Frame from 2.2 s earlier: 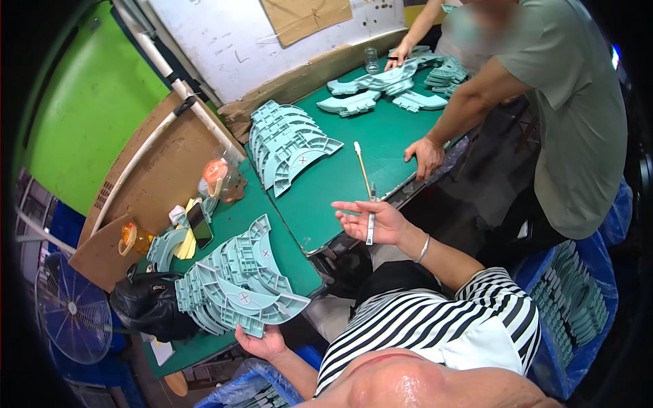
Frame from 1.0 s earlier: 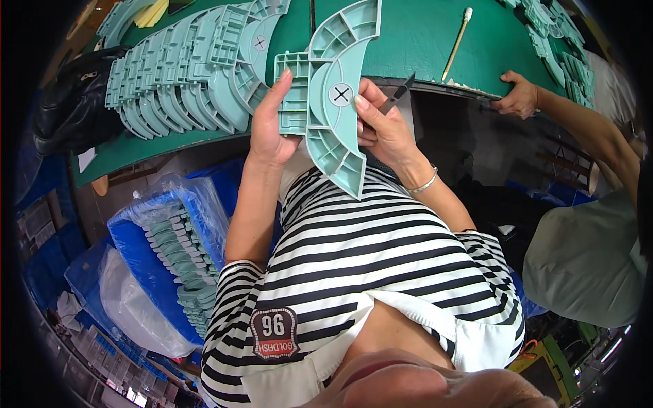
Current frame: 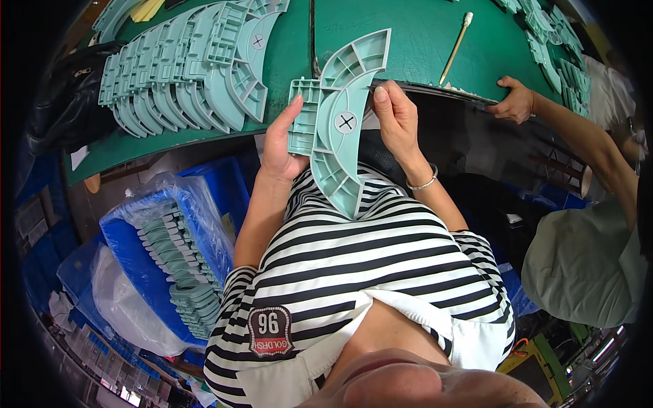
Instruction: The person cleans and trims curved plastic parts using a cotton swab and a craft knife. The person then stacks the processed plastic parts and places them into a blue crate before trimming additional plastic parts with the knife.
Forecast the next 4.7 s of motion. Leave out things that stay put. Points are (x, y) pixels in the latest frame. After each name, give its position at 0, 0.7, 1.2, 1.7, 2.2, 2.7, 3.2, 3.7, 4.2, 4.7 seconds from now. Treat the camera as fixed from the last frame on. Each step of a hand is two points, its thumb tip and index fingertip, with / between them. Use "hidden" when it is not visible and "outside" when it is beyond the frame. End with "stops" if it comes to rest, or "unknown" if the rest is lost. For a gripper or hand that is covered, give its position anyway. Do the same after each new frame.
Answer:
curved mint plastic part: (333, 122) (327, 127) (325, 114) (338, 109) (339, 109) (340, 108) (336, 104) (339, 108) (332, 72) (371, 64)
craft knife: (377, 89) (355, 142) (367, 115) (380, 88) (380, 87) (378, 88) (376, 88) (395, 95) (412, 102) (418, 107)
right hand: (377, 92)/(374, 104) (357, 142)/(364, 148) (373, 138)/(368, 153) (369, 94)/(373, 100) (385, 89)/(384, 99) (378, 82)/(382, 90) (373, 87)/(372, 90) (380, 85)/(377, 89) (413, 76)/(407, 73) (463, 87)/(458, 89)

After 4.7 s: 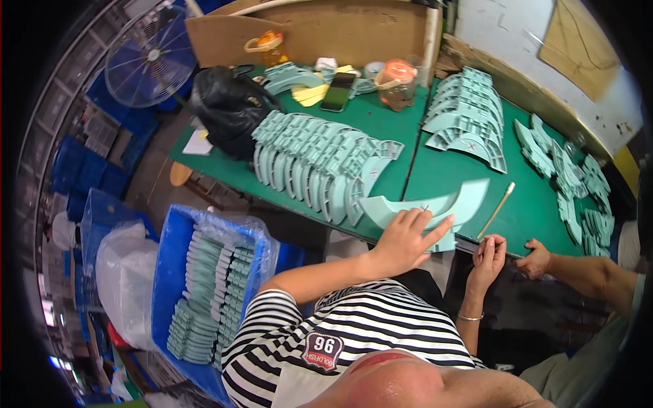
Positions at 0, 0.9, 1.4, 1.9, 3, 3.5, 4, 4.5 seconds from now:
curved mint plastic part: (437, 211) (450, 198) (424, 227) (441, 220) (435, 212) (393, 200) (398, 183) (388, 168)
craft knife: (458, 248) (463, 256) (464, 242) (464, 228) (458, 224) (487, 210) (487, 221) (501, 253)
long cotton swab: (496, 210) (496, 210) (496, 210) (496, 210) (496, 210) (508, 199) (488, 194) (477, 233)
left hand: (422, 251)/(447, 219) (429, 233)/(441, 197) (399, 211)/(411, 209) (377, 200)/(358, 173) (375, 203)/(368, 178) (389, 193)/(393, 187) (383, 170)/(391, 166) (374, 155)/(383, 151)
right hand: (492, 238)/(489, 240) (473, 236)/(468, 236) (467, 223)/(465, 219) (454, 223)/(448, 226) (451, 218)/(445, 224) (478, 211)/(491, 214) (485, 220)/(487, 215) (489, 241)/(482, 242)

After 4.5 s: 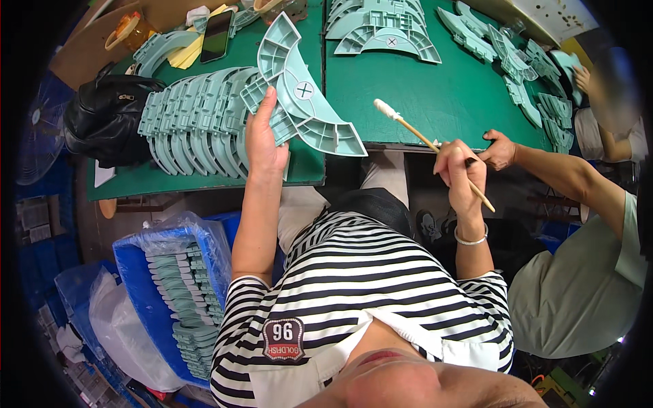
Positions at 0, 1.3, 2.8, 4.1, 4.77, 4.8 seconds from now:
curved mint plastic part: (293, 98) (291, 93) (292, 114) (389, 53) (393, 32) (391, 30)
craft knife: (466, 163) (397, 161) (396, 150) (433, 126) stops
long cotton swab: (431, 146) (384, 161) (403, 147) (450, 119) stops
left hand: (270, 91)/(280, 81) (276, 88)/(271, 78) (304, 110)/(331, 117) (325, 47)/(347, 49) (394, 39)/(392, 33) (391, 38)/(390, 32)
right hand: (448, 153)/(438, 153) (390, 170)/(383, 167) (388, 147)/(376, 153) (434, 131)/(436, 119) stops

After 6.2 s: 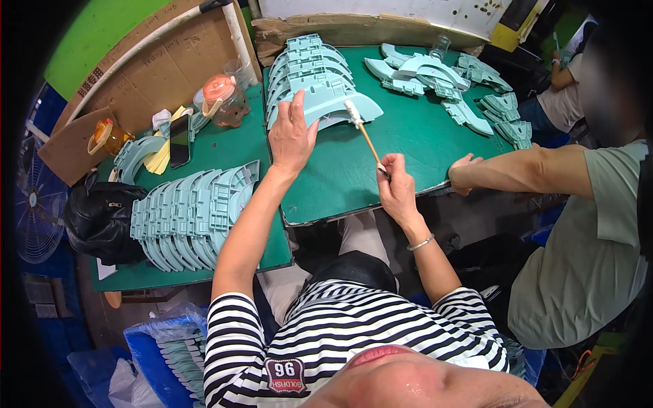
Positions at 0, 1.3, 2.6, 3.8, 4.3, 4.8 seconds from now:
curved mint plastic part: (326, 103) (297, 130) (324, 108) (330, 112) (323, 108) (325, 106)
craft knife: (386, 171) hidden hidden (404, 171) (396, 171) (395, 169)
long cotton swab: (368, 140) (384, 153) (384, 155) (401, 156) (394, 165) (392, 166)
left hand: (315, 123)/(302, 91) (278, 162)/(248, 135) (309, 123)/(294, 97) (323, 124)/(318, 96) (314, 118)/(314, 83) (315, 115)/(312, 87)
right hand: (379, 170)/(385, 164) (390, 178)/(391, 180) (386, 177)/(385, 181) (400, 170)/(407, 170) (392, 172)/(402, 170) (391, 172)/(401, 169)

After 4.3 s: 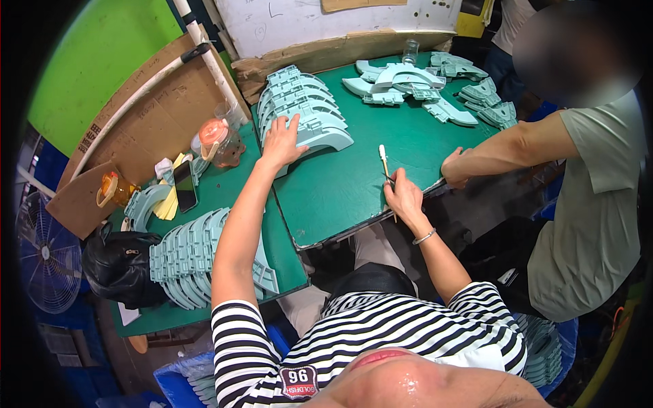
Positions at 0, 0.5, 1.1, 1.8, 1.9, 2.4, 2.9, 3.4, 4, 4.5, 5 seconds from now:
craft knife: (391, 181) (389, 179) (388, 184) (385, 157) (382, 154) (392, 101) (385, 107) (389, 142) (388, 189) (377, 204) (366, 219)
long cotton swab: (388, 175) (386, 178) (388, 178) (382, 144) (377, 142) (373, 156) stops
curved mint plastic part: (408, 75) (408, 75) (408, 75) (408, 75) (408, 75) (408, 75) (411, 74) (343, 99) (325, 221) (283, 254) (300, 234)
left hand: (305, 146)/(298, 114) (304, 144)/(297, 118) (356, 260)/(356, 251) (328, 206)/(323, 201) (329, 207)/(324, 201) (331, 210)/(328, 206) (333, 210)/(330, 207) (326, 206)/(310, 193) (293, 255)/(288, 233) (251, 258)/(264, 243) (265, 227)/(288, 217)
right hand: (388, 183)/(396, 178) (386, 182)/(395, 178) (387, 187)/(397, 183) (385, 159)/(393, 154) (380, 155)/(388, 150) (380, 101)/(387, 107) (383, 77)/(383, 82) (367, 132)/(365, 139) (375, 202)/(365, 220) (371, 242)/(366, 253) (362, 225)/(362, 222)

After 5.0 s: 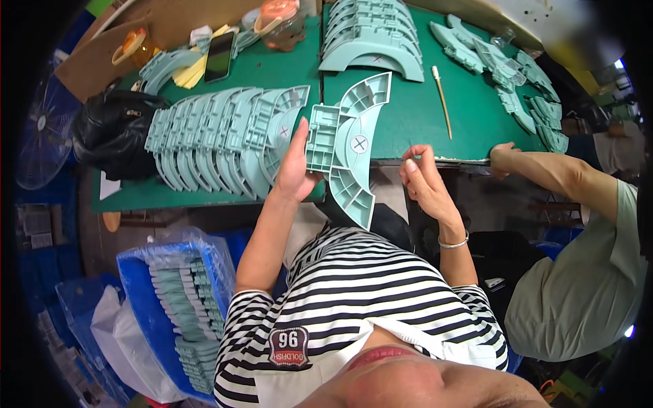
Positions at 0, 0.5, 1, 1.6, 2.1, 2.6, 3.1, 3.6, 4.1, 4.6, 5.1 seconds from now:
craft knife: (413, 158) (385, 168) (384, 179) (381, 182) hidden hidden hidden (424, 171) (429, 160) (397, 167) (410, 162)
curved mint plastic part: (347, 143) (344, 171) (348, 179) (352, 188) (347, 191) (348, 189) (338, 153) (332, 148) (325, 142) (325, 150) (319, 153)
left hand: (302, 122)/(331, 121) (303, 148)/(328, 145) unknown
right hand: (408, 162)/(406, 160) (390, 174)/(379, 177) (387, 180)/(383, 189) (382, 182)/(383, 190) (368, 214)/(374, 218) (369, 227)/(373, 235) (401, 181)/(410, 192) (423, 178)/(419, 173) (419, 170)/(415, 174) (394, 175)/(391, 167) (407, 177)/(418, 170)

